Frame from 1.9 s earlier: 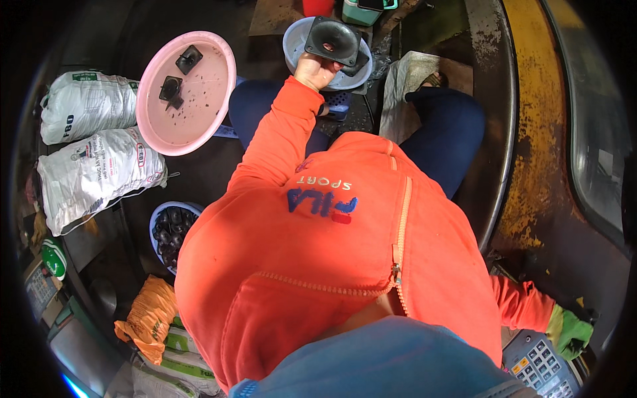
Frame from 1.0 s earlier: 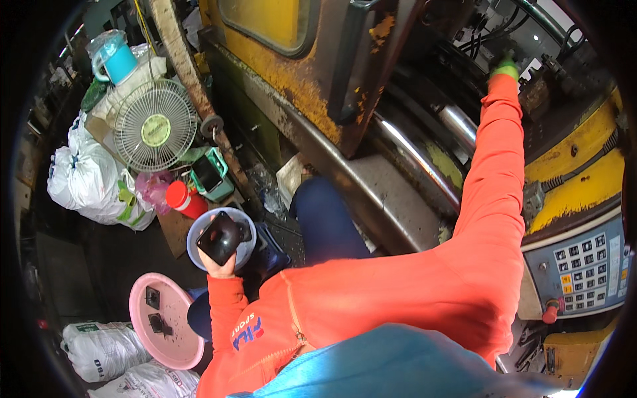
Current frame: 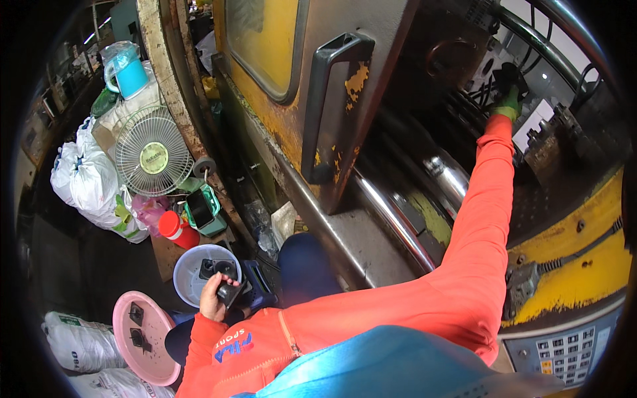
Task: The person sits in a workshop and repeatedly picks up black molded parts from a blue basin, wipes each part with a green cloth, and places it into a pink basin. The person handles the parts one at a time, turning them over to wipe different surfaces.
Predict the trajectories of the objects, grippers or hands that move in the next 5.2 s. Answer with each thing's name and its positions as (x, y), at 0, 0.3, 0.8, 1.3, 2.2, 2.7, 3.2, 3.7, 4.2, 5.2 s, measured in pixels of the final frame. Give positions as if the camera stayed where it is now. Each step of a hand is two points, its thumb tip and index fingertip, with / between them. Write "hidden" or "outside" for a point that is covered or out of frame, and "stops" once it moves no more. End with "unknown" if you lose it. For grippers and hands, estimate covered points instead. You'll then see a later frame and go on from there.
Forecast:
black molded plastic horn: (228, 285) (248, 297) (213, 295) (159, 323) (221, 300) (227, 308) (227, 320) (232, 318) stops
black molded plastic horn with sprue: (509, 79) (513, 42) (168, 275) (152, 342) (162, 350) stops
black-handled trimming knife: hidden hidden hidden (297, 120) (367, 147) (446, 221) (482, 248) (471, 251) (471, 255) (469, 260)
yellow sliding machine door with window: (269, 52) (269, 52) (269, 52) (259, 33) (323, 40) (381, 39) (392, 46) (409, 88) stops
left hand: (219, 274)/(224, 277) (239, 274)/(246, 276) (181, 260)/(200, 257) (162, 335)/(161, 334) (208, 295)/(215, 291) (215, 294)/(223, 298) (211, 307)/(220, 306) (219, 307)/(227, 309) stops
right hand: (515, 82)/(510, 83) (520, 70)/(519, 67) (226, 245)/(199, 243) (286, 97)/(291, 91) (397, 95)/(385, 80) (497, 210)/(485, 193) (553, 246)/(553, 233) (528, 246)/(528, 233) (531, 269)/(532, 258) (532, 284)/(534, 274)

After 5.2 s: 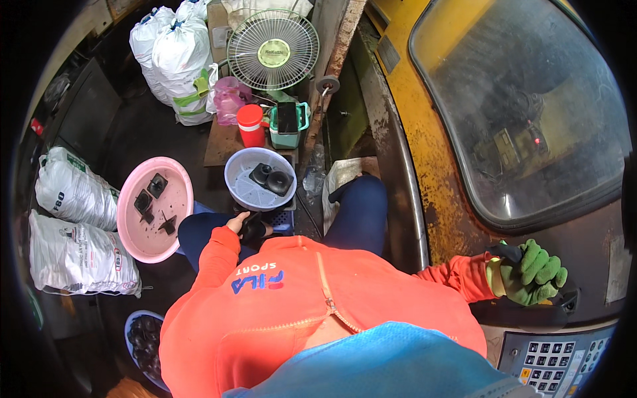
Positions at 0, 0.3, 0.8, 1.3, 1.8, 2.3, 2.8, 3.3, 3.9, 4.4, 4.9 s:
black molded plastic horn: (253, 230) (252, 229) (249, 173) (303, 168) (303, 172) (297, 184) (301, 181) (298, 212) (256, 169) (266, 182) (258, 184)
black-handled trimming knife: (511, 253) (510, 251) hidden hidden hidden hidden hidden hidden (309, 178) (298, 163) (281, 173)
left hand: (246, 211)/(250, 219) (251, 213)/(258, 220) (231, 169)/(252, 156) (309, 178)/(295, 148) (309, 184)/(298, 153) (289, 193)/(300, 158) (311, 186)/(301, 164) (300, 227)/(311, 203) (249, 159)/(261, 150) (245, 168)/(270, 157) (248, 172)/(265, 158)
right hand: (539, 288)/(543, 282) (541, 290)/(544, 286) (443, 170)/(435, 156) (308, 176)/(301, 160) (292, 184)/(289, 160) (290, 194)/(283, 171) (291, 181)/(290, 168) (301, 210)/(289, 196) (307, 159)/(289, 166) (290, 159)/(289, 156) (288, 177)/(281, 169)

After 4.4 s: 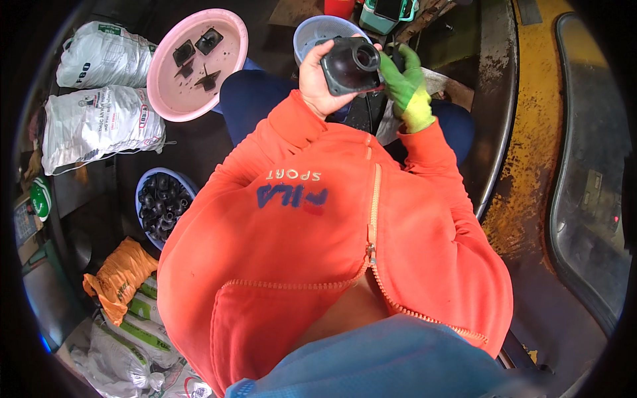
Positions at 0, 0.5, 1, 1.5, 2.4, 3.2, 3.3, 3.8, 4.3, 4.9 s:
black molded plastic horn: (350, 66) (339, 64) (336, 51) (340, 44) (336, 55) (333, 46) (333, 43) (343, 44) (275, 29) (210, 175)
black-handled trimming knife: (397, 60) (374, 62) (367, 64) (369, 78) (395, 40) (371, 59) (370, 59) (367, 76) (389, 47) (386, 65)
left hand: (330, 41)/(363, 38) (332, 47)/(356, 37) (327, 56)/(339, 14) (335, 65)/(335, 9) (307, 26)/(357, 29) (324, 50)/(347, 7) (330, 53)/(345, 1) (350, 69)/outside (256, 25)/outside (215, 174)/(213, 175)
right hand: (391, 51)/(387, 46) (381, 71)/(375, 58) (368, 73)/(364, 61) (375, 72)/(353, 79) (377, 50)/(370, 36) (372, 71)/(370, 55) (371, 72)/(369, 57) (372, 75)/(354, 78) (387, 24)/(370, 29) (380, 35)/(369, 44)

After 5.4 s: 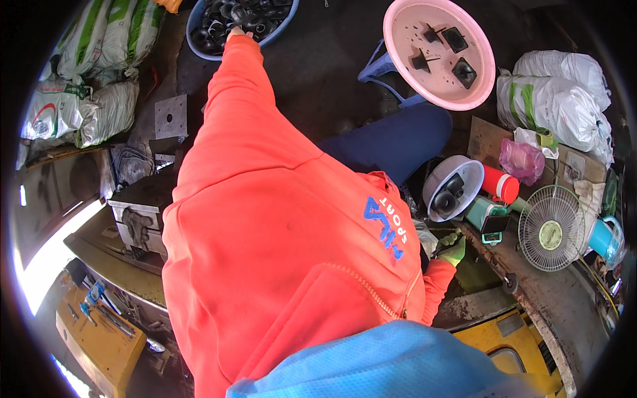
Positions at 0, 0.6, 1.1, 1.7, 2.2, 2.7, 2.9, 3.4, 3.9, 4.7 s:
black molded plastic horn: (449, 195) (449, 195) (442, 195) (484, 226) (475, 267) (464, 274) (468, 273) (472, 275) (467, 271) (473, 266)
black-handled trimming knife: (447, 245) (448, 256) (454, 256) (464, 240) hidden hidden hidden hidden hidden hidden
left hand: (241, 28)/(242, 28) (401, 63)/(400, 62) (452, 183)/(465, 187) (478, 223)/(499, 224) (468, 273)/(490, 267) (457, 279)/(470, 283) (458, 279)/(472, 282) (466, 281)/(481, 281) (460, 276)/(472, 277) (465, 274)/(482, 268)
right hand: (466, 236)/(460, 230) (469, 253)/(468, 244) (465, 255)/(469, 246) (461, 244)/(467, 239) (473, 245)/(482, 242) (453, 257)/(472, 248) (458, 254)/(475, 243) (468, 255)/(483, 254) (452, 256)/(469, 247) (468, 241)/(481, 240)

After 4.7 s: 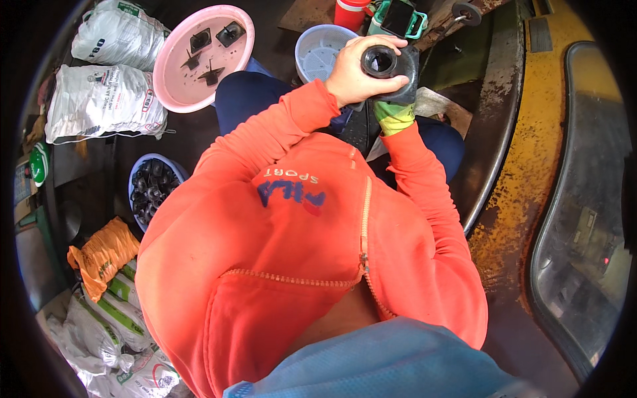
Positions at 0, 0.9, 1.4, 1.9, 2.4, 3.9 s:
black molded plastic horn: (388, 71) (373, 104) (393, 73) (394, 71) (382, 85) (377, 90)
left hand: (400, 83)/(396, 56) (362, 123)/(388, 109) (404, 86)/(399, 59) (406, 82)/(398, 56) (383, 102)/(397, 81) (380, 104)/(393, 85)
right hand: (365, 69)/(373, 48) (362, 108)/(358, 83) (372, 69)/(375, 56) (374, 69)/(373, 57) (361, 98)/(366, 68) (357, 104)/(361, 65)

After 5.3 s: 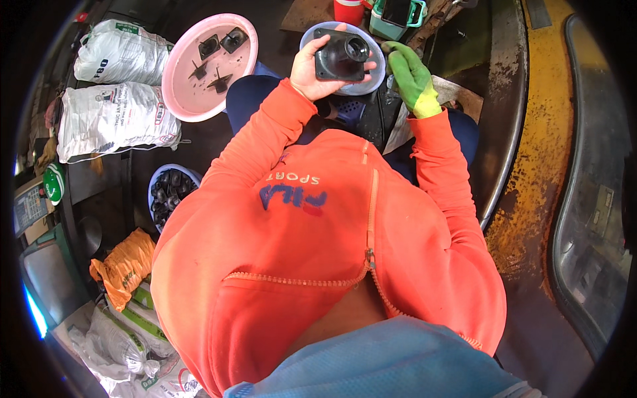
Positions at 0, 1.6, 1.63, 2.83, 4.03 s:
black molded plastic horn: (341, 56) (349, 50) (347, 52) (331, 61) (348, 40)
black-handled trimming knife: (386, 50) (382, 89) (383, 87) (365, 67) (380, 83)
left hand: (326, 35)/(355, 30) (336, 65)/(350, 25) (336, 67)/(347, 21) (320, 53)/(350, 31) (344, 58)/outside
right hand: (389, 56)/(386, 43) (379, 68)/(360, 77) (381, 66)/(361, 75) (369, 74)/(364, 59) (384, 59)/(359, 64)

